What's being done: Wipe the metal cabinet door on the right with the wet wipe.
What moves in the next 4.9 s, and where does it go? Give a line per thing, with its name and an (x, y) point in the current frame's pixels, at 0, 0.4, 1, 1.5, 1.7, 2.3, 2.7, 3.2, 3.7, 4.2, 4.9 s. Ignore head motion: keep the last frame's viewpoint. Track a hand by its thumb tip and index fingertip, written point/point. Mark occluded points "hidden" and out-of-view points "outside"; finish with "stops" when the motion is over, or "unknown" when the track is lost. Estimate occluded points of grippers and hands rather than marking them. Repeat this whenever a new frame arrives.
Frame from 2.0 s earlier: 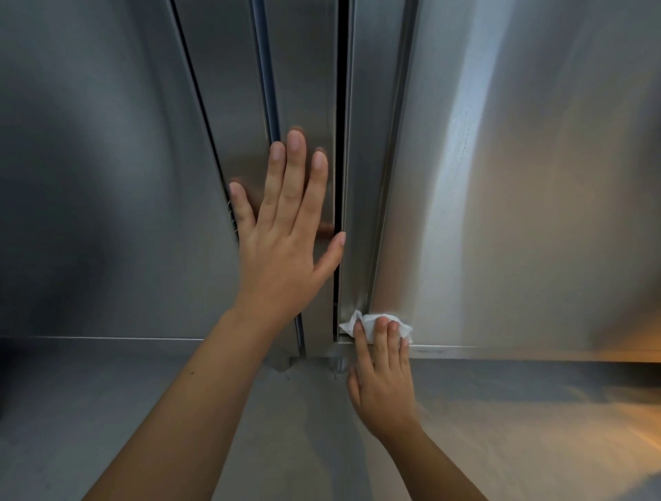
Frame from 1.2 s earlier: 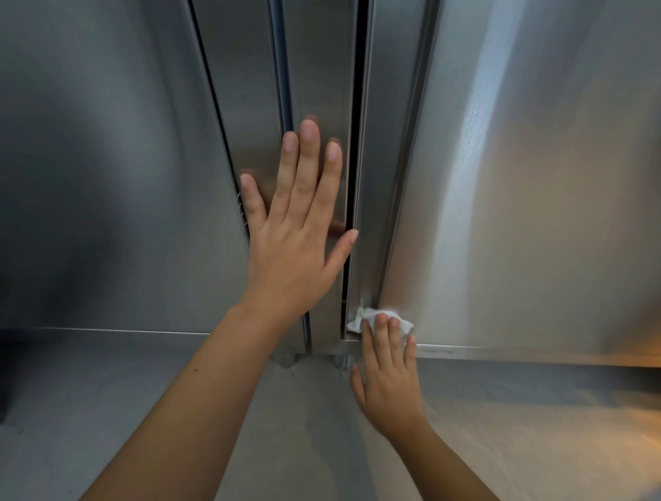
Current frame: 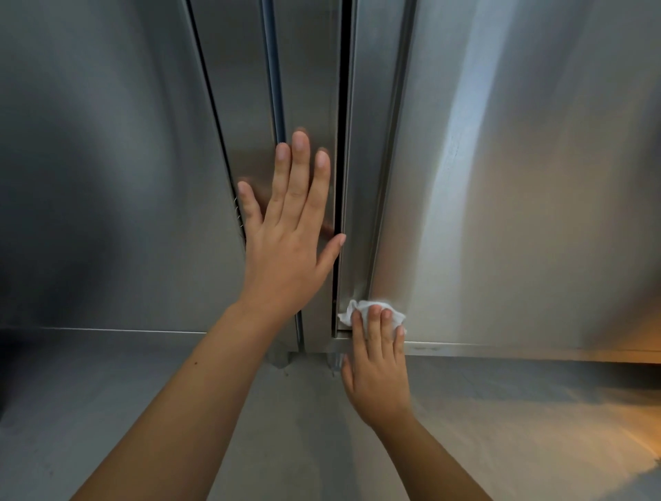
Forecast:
white wet wipe: (372, 313) (369, 324) (394, 215) outside outside hidden hidden hidden hidden hidden hidden
left hand: (339, 227)/(303, 147) (341, 234)/(306, 155) (345, 155)/(312, 66) outside unknown
right hand: (349, 351)/(363, 305) (352, 362)/(359, 319) (371, 265)/(375, 210) (392, 25)/outside outside unknown

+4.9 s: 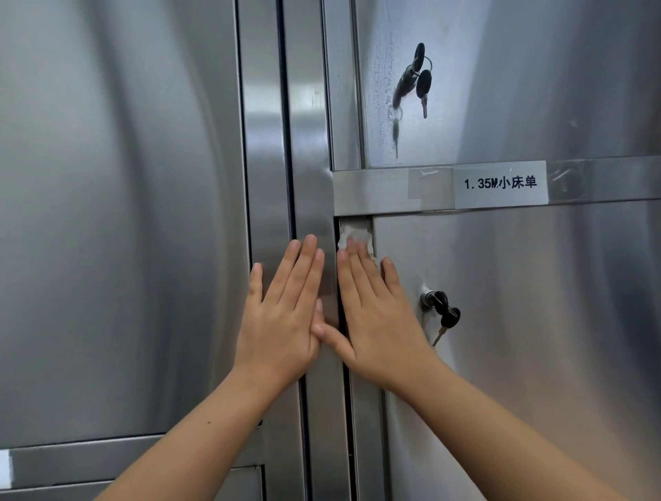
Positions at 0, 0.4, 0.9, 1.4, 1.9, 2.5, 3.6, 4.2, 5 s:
white wet wipe: (355, 240) (356, 239) (356, 240) (354, 230) (357, 231) (360, 251) (360, 255) (362, 301) (362, 306)
left hand: (314, 297)/(311, 248) (312, 296)/(311, 248) (312, 293)/(312, 247) (313, 296)/(311, 248) (313, 298)/(312, 249) (313, 296)/(313, 248) (330, 298)/(313, 246) stops
right hand: (314, 313)/(344, 254) (318, 306)/(353, 255) (324, 283)/(352, 254) (321, 297)/(348, 238) (316, 304)/(339, 234) (316, 322)/(343, 257) (313, 346)/(345, 266) (316, 393)/(347, 310) (313, 394)/(350, 317)

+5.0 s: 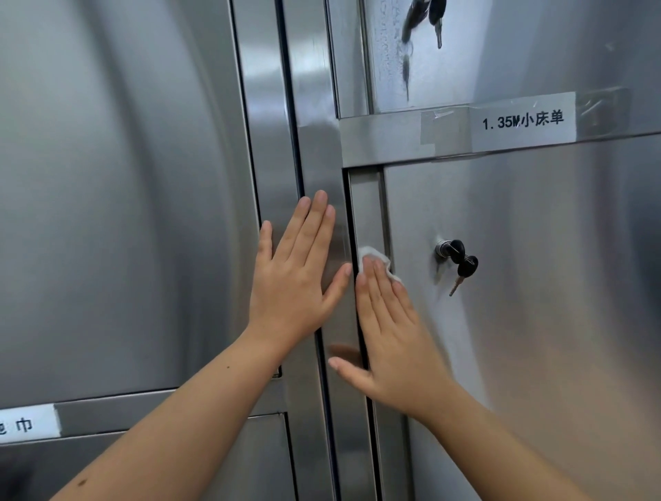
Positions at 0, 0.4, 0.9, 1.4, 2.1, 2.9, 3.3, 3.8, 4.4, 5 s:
white wet wipe: (375, 260) (374, 255) (379, 296) (381, 313) (384, 350) (386, 362) (386, 373) (390, 411) outside outside
left hand: (344, 254)/(323, 202) (345, 280)/(324, 229) (350, 326)/(328, 275) (352, 355)/(333, 304) (352, 355)/(332, 306) (352, 372)/(334, 322) (350, 396)/(333, 350) (348, 449)/(329, 408) outside/(341, 478) outside
right hand: (330, 346)/(363, 272) (328, 336)/(364, 264) (340, 383)/(365, 306) (338, 397)/(372, 322) (342, 437)/(374, 358) (343, 452)/(376, 371) (340, 461)/(375, 381) (349, 496)/(383, 420) outside outside

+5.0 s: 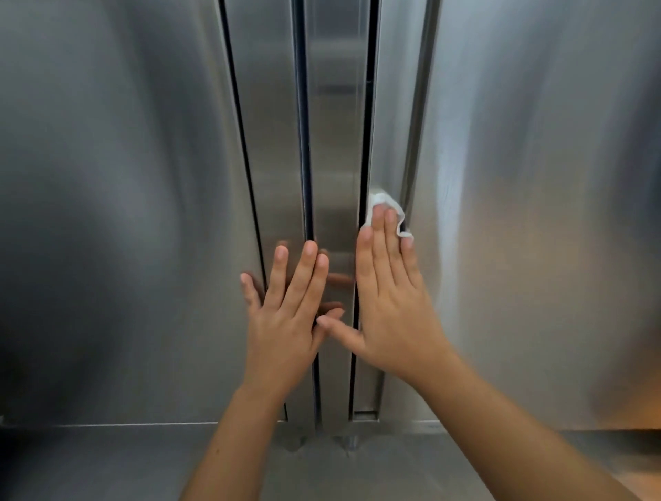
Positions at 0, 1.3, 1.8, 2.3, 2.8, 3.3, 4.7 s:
white wet wipe: (385, 211) (373, 328) (373, 316) (375, 313) (373, 334) (370, 363) (368, 368)
left hand: (338, 302)/(319, 249) (337, 329)/(321, 279) (333, 344)/(324, 291) (335, 345)/(323, 290) (335, 345)/(320, 290) (334, 359)/(322, 303) (334, 358)/(324, 307)
right hand: (318, 298)/(374, 221) (327, 392)/(363, 328) (331, 380)/(366, 320) (326, 381)/(365, 316) (329, 395)/(363, 335) (332, 421)/(360, 360) (325, 429)/(358, 368)

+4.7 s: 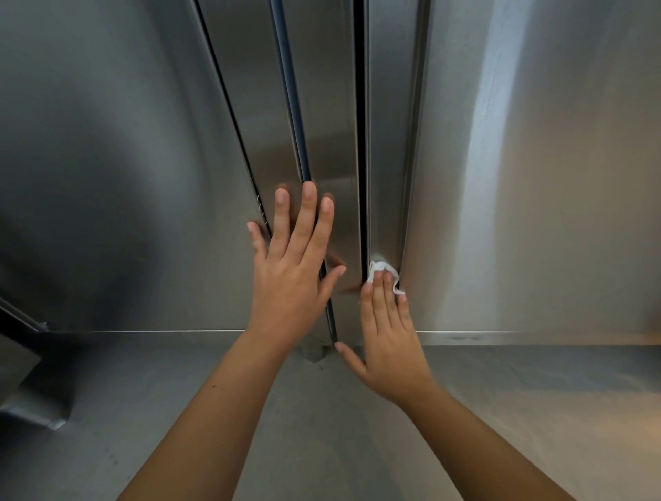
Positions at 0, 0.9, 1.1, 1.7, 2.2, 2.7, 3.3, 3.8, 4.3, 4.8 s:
white wet wipe: (383, 275) (387, 180) (391, 98) outside hidden hidden hidden hidden hidden hidden
left hand: (342, 261)/(322, 191) (350, 169)/(299, 70) (352, 90)/outside unknown
right hand: (338, 335)/(372, 274) (333, 258)/(371, 185) (330, 191)/(371, 106) outside unknown

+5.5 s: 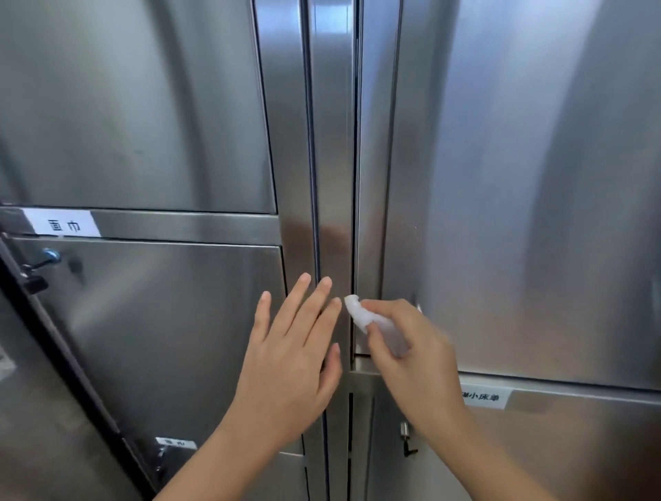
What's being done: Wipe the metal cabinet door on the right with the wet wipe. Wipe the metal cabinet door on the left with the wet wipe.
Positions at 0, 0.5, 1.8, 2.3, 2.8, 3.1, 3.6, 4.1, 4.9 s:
white wet wipe: (373, 321) (244, 321) outside outside outside outside outside outside outside
left hand: (331, 339)/(332, 302) (169, 392)/(179, 348) outside outside outside outside outside outside outside
right hand: (369, 324)/(357, 305) (241, 324)/(214, 306) outside outside outside outside outside outside outside

